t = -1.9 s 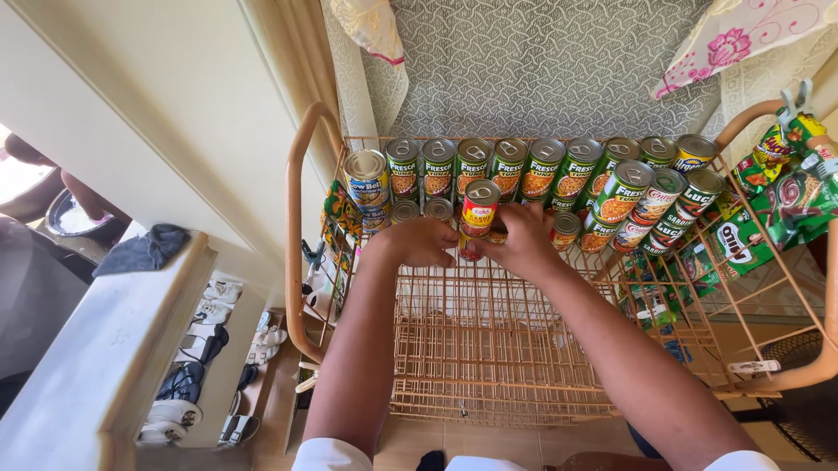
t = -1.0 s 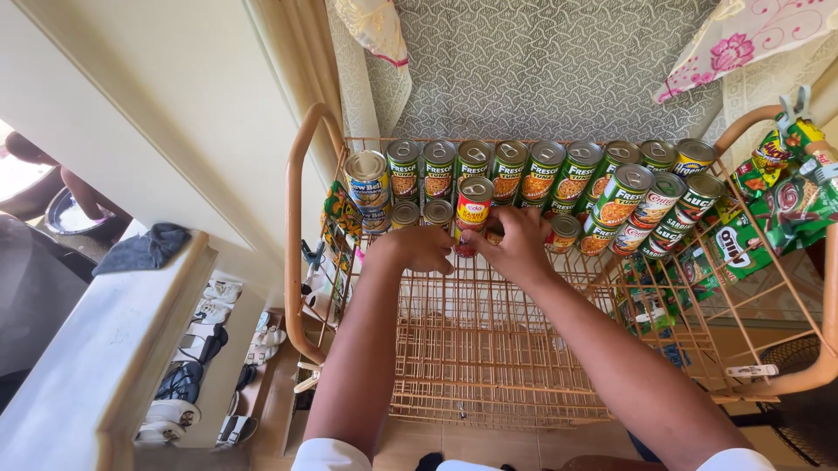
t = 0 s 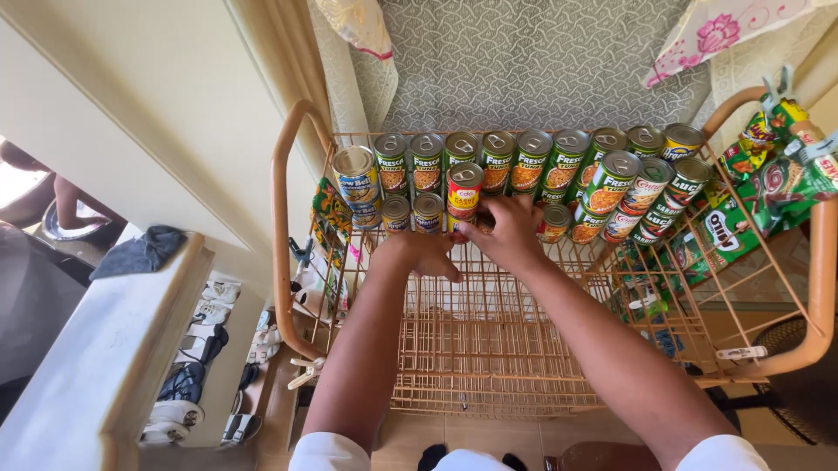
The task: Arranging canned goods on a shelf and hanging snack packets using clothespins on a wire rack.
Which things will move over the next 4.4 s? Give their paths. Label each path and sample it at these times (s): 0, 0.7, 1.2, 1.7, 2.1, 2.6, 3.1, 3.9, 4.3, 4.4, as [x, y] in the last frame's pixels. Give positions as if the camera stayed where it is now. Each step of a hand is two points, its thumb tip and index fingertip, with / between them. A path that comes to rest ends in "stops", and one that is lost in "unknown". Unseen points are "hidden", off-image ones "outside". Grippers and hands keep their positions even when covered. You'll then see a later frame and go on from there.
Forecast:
left hand: [459, 285]/[452, 250] [456, 277]/[454, 244] [453, 278]/[455, 244] [451, 275]/[453, 246] [452, 277]/[445, 259] [461, 272]/[439, 277] [492, 287]/[484, 271] outside outside outside
right hand: [460, 229]/[475, 210] [457, 234]/[476, 210] [461, 234]/[479, 212] [460, 233]/[477, 212] [461, 233]/[477, 213] [484, 212]/[489, 212] [496, 243]/[495, 236] outside outside outside

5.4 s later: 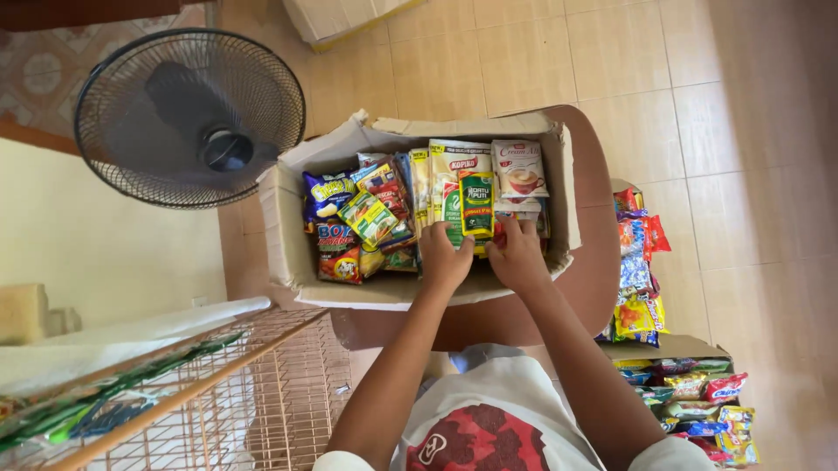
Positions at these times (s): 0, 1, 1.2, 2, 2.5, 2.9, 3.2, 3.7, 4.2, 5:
green and yellow Datu Puti sachets: [471, 207] [481, 208] [483, 208] [477, 210] [439, 235] [392, 229] [392, 228] [402, 232] [412, 235] [413, 234]
red and yellow ketchup sachet: hidden hidden hidden hidden [485, 218] [491, 216] [488, 221] [483, 231] [485, 232] [468, 276]
left hand: [471, 236]/[453, 224] [490, 228]/[460, 218] [487, 232]/[464, 221] [494, 227]/[469, 227] [451, 249]/[447, 238] [405, 242]/[399, 232] [404, 240]/[395, 232] [413, 250]/[402, 234] [422, 252]/[410, 234] [422, 252]/[413, 234]
right hand: [491, 246]/[501, 215] [493, 238]/[500, 222] [493, 237]/[499, 228] [500, 239]/[501, 221] [505, 229]/[510, 222] [493, 233]/[519, 221] [495, 240]/[524, 222] [475, 271]/[503, 233] [494, 270]/[501, 214] [499, 283]/[484, 273]

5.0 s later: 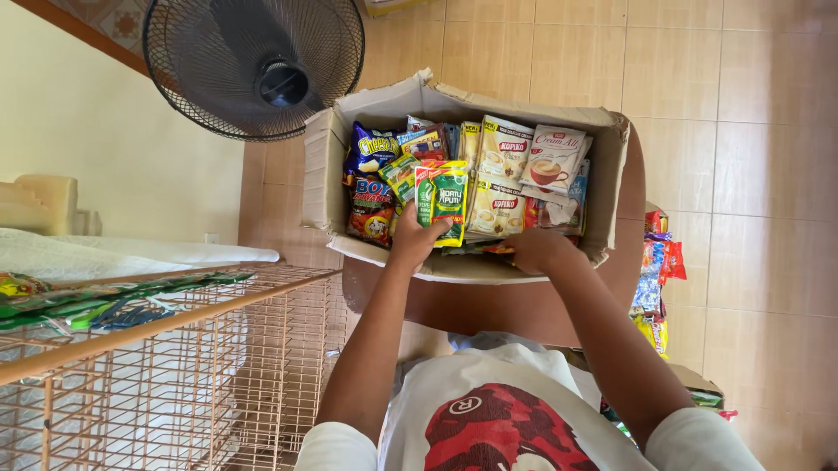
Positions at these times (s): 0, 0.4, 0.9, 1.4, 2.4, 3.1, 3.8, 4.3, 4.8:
green and yellow Datu Puti sachets: [443, 199] [464, 232] [426, 229] hidden hidden hidden [458, 272] [458, 272] hidden
strip of Cream All creamer sachets: [554, 161] [554, 161] [541, 153] [544, 156] [533, 157] [412, 213] [307, 407] outside outside
left hand: [449, 219]/[440, 200] [453, 247]/[449, 223] [489, 251]/[487, 231] [463, 219]/[450, 200] [468, 219]/[449, 210] [423, 218]/[409, 198] [302, 405]/[294, 385] outside outside
right hand: [523, 259]/[507, 247] [518, 245]/[520, 238] [536, 181]/[572, 170] [534, 182]/[563, 175] [522, 193]/[552, 174] [453, 259]/[466, 229] [342, 348]/[319, 339] [287, 454]/[277, 452] outside

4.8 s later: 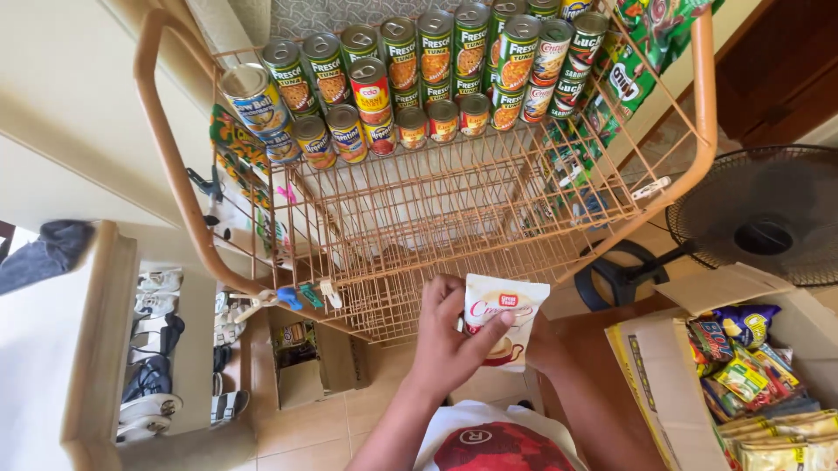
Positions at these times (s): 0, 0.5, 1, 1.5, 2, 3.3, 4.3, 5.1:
strip of Cream All creamer sachets: [503, 321] [475, 301] [482, 304] [479, 311] [496, 322] [709, 206] [734, 60] [723, 65]
left hand: [506, 315]/[485, 304] [485, 294]/[473, 277] [476, 276]/[460, 258] [457, 287]/[435, 271] [451, 297]/[434, 281] [704, 138]/[692, 123] [649, 27]/[651, 31] [661, 36]/[653, 40]
right hand: [491, 329]/[485, 304] [473, 369]/[466, 335] [509, 373]/[487, 354] [527, 373]/[511, 355] [546, 312]/[540, 326] [718, 283]/[755, 185] [812, 85]/[800, 36] [806, 100]/[797, 55]

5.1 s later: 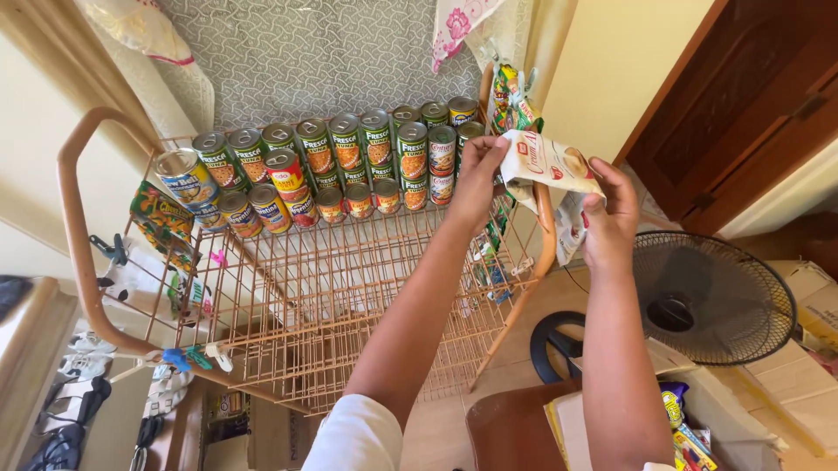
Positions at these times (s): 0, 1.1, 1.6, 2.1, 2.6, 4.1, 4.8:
left hand: [501, 144]/[501, 146] [528, 203]/[509, 153] [520, 206]/[510, 157] [512, 207]/[504, 155] [494, 192]/[486, 145] [505, 186]/[509, 171] [503, 180]/[506, 185]
right hand: [594, 198]/[597, 163] [565, 204]/[568, 190] [548, 213]/[559, 190] [535, 182]/[523, 175] [511, 176]/[519, 172] [508, 191]/[528, 169] [504, 188]/[523, 177]

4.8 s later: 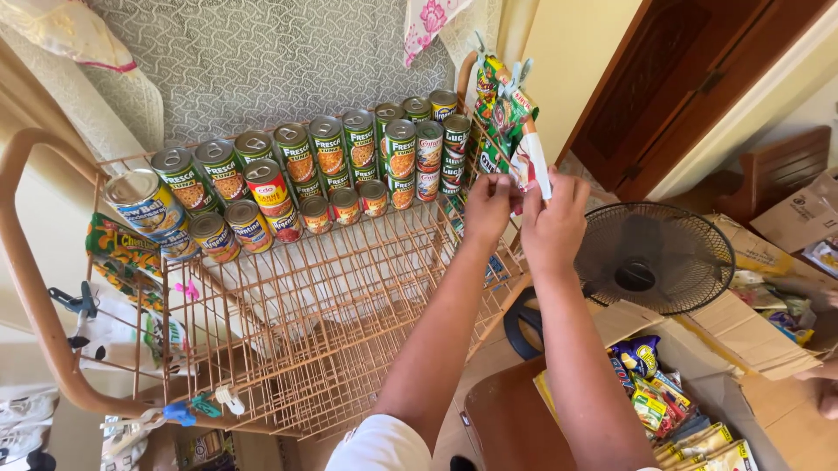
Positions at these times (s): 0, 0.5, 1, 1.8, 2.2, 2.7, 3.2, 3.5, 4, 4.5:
left hand: [513, 176]/[513, 181] [523, 201]/[505, 198] [529, 199]/[499, 188] [494, 192]/[488, 180] [496, 187]/[482, 177] [493, 183]/[478, 177] [497, 375]/[502, 367] [445, 327]/[445, 323] [478, 284]/[477, 282] [452, 270]/[462, 273]
right hand: [531, 185]/[550, 172] [531, 188]/[551, 171] [535, 178]/[549, 174] [536, 187]/[555, 177] [535, 193]/[564, 175] [481, 314]/[480, 310] [454, 267]/[454, 268] [458, 258]/[460, 256] [495, 311]/[489, 309] [514, 245]/[512, 238]

